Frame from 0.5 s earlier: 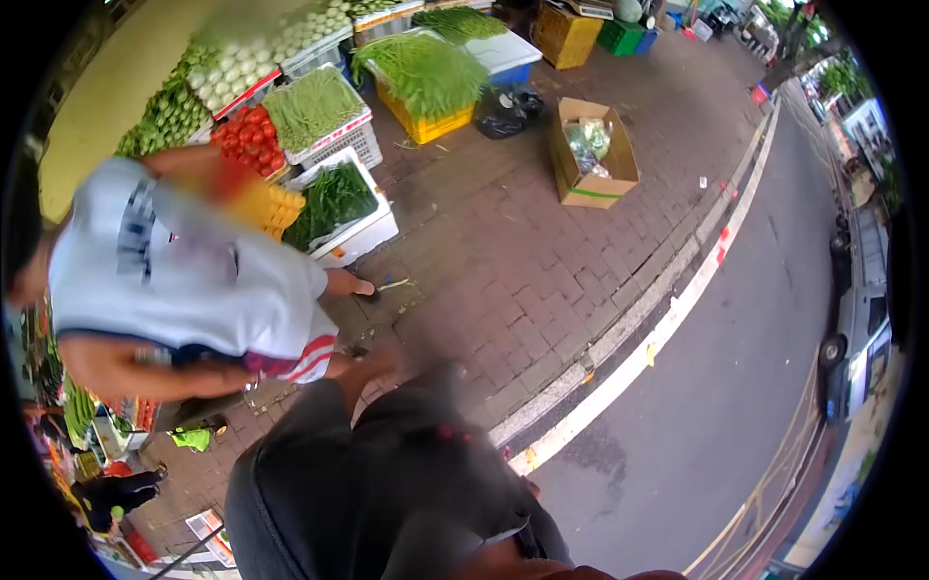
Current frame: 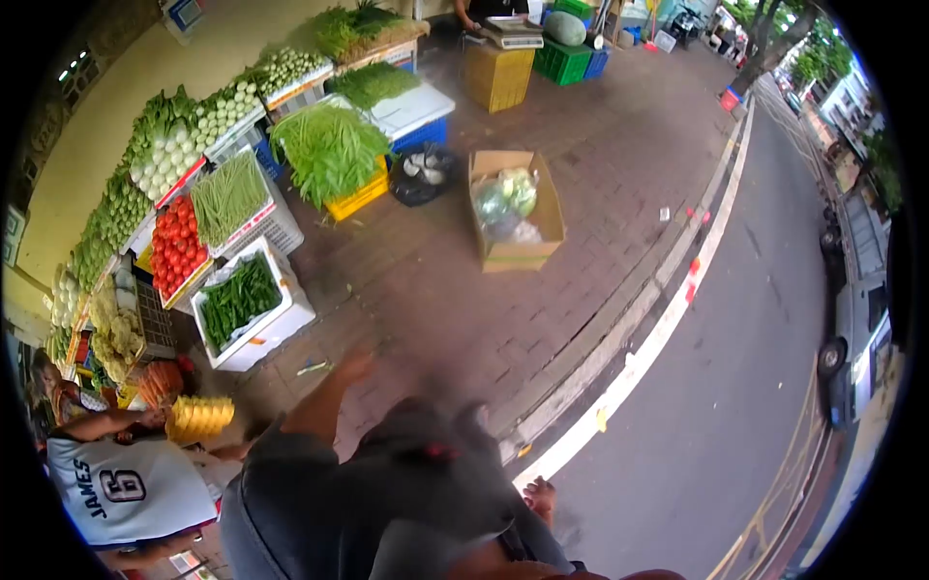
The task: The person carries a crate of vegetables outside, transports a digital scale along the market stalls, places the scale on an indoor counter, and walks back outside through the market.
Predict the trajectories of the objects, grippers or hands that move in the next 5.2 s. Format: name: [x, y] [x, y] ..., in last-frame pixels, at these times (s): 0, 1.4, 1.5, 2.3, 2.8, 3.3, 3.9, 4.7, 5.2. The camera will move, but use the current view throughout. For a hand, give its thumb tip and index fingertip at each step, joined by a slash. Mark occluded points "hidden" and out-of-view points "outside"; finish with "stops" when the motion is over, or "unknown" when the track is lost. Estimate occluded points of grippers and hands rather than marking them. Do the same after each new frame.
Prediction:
left hand: [371, 354]/[370, 358] [582, 193]/[584, 198] [586, 182]/[589, 188] [587, 99]/[590, 104] [568, 76]/[570, 79] [572, 58]/[573, 62] [556, 35]/[556, 41] [555, 36]/[556, 43] [563, 39]/[565, 46]
right hand: [535, 479]/[533, 481] [687, 175]/[686, 180] [682, 165]/[681, 170] [645, 95]/[647, 98] [598, 56]/[600, 60] [538, 45]/[541, 46] [512, 34]/[514, 35] [532, 42]/[532, 42] [526, 32]/[529, 32]

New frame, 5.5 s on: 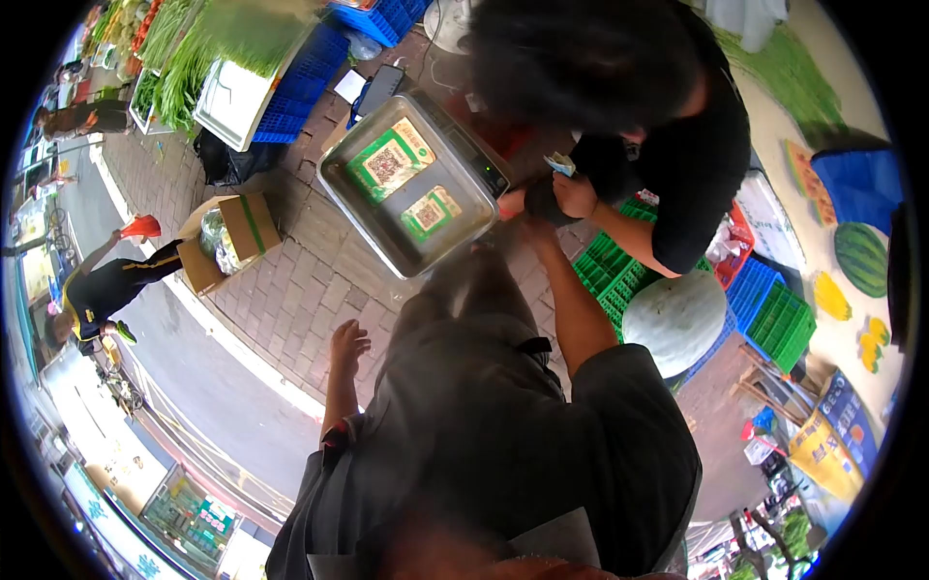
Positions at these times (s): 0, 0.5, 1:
small silvery-white object: hidden [402, 158] [378, 174]
left hand: [356, 324]/[357, 321] [363, 335]/[366, 332] [349, 357]/[354, 353]
right hand: [523, 220]/[520, 227] [489, 158]/[483, 155] [391, 184]/[412, 162]

